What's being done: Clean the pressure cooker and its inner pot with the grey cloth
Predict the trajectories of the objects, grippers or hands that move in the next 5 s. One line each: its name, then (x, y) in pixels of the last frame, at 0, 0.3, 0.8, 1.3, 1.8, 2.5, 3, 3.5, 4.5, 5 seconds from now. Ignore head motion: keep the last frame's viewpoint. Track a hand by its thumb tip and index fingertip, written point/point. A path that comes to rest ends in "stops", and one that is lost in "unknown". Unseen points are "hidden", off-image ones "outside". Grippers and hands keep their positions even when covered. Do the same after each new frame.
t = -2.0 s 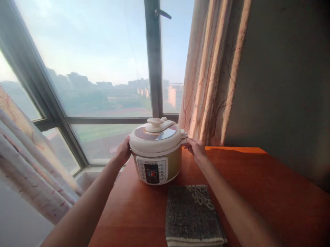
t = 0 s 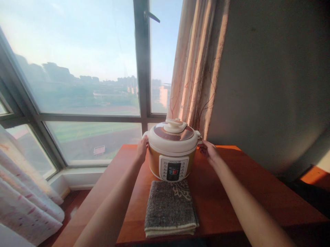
grey patterned cloth: (170, 207) (170, 207) (170, 207) (166, 215) (167, 216) (168, 217) (173, 216) (182, 216) (209, 131) (188, 123)
left hand: (147, 135)/(151, 136) (147, 135)/(152, 137) (147, 178)/(143, 169) (157, 194)/(155, 201) (165, 206)/(160, 196) (158, 206)/(160, 192) (163, 205)/(168, 191) (170, 198)/(172, 185) (145, 137)/(143, 138) unknown
right hand: (200, 140)/(200, 143) (197, 162)/(195, 162) (189, 194)/(185, 188) (186, 209)/(181, 201) (187, 219)/(183, 205) (194, 215)/(193, 202) (201, 210)/(183, 201) (211, 214)/(188, 208) (203, 134)/(202, 127) (186, 126)/(187, 127)

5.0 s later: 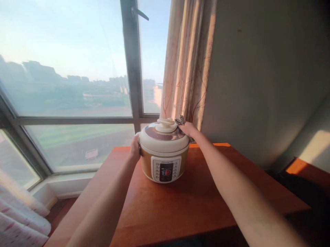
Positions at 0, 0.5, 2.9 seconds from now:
white and gold pressure cooker: (164, 153) (164, 155) (164, 160)
grey patterned cloth: (181, 122) (186, 124) (192, 135)
right hand: (179, 125)/(180, 126) (181, 126)/(186, 131) (187, 133)/(188, 137)

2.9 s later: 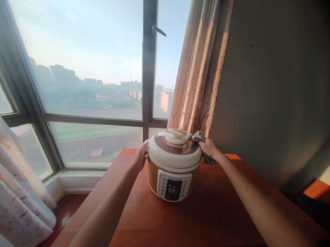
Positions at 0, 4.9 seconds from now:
grey patterned cloth: (202, 143) (195, 140)

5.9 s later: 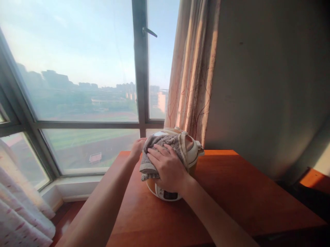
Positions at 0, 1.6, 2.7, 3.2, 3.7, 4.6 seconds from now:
grey patterned cloth: (159, 151) (170, 126) (190, 133) (176, 127) (179, 132) (184, 139)
right hand: (149, 174)/(143, 155) (164, 126)/(167, 128) (190, 134)/(183, 130) (171, 124)/(169, 127) unknown

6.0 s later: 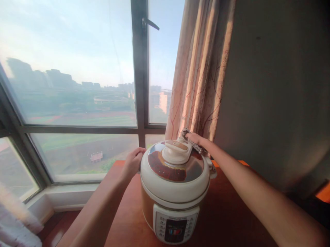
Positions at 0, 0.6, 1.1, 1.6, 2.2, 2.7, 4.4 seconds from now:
white and gold pressure cooker: (174, 191) (174, 191) (174, 191) (171, 190) (173, 190) (173, 190) (177, 212)
grey patterned cloth: (192, 141) (168, 137) (176, 137) (202, 178) (203, 165) (192, 145) (115, 176)
left hand: (144, 153)/(148, 154) (144, 154)/(147, 154) (143, 154)/(147, 154) (143, 155)/(147, 154) (143, 155)/(147, 155) (142, 156)/(147, 155) (107, 170)/(107, 155)
right hand: (184, 137)/(184, 141) (165, 141)/(167, 141) (173, 139)/(169, 143) (201, 204)/(190, 171) (197, 159)/(191, 147) (186, 142)/(185, 143) (194, 155)/(184, 143)

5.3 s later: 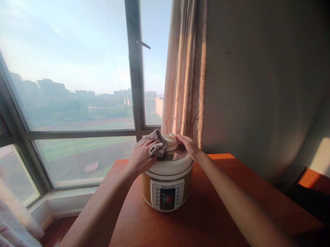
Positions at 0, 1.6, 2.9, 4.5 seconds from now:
grey patterned cloth: (155, 143) hidden (153, 159) hidden
right hand: (176, 135)/(173, 138) (181, 133)/(172, 137) (179, 134)/(171, 138) (180, 147)/(175, 136)

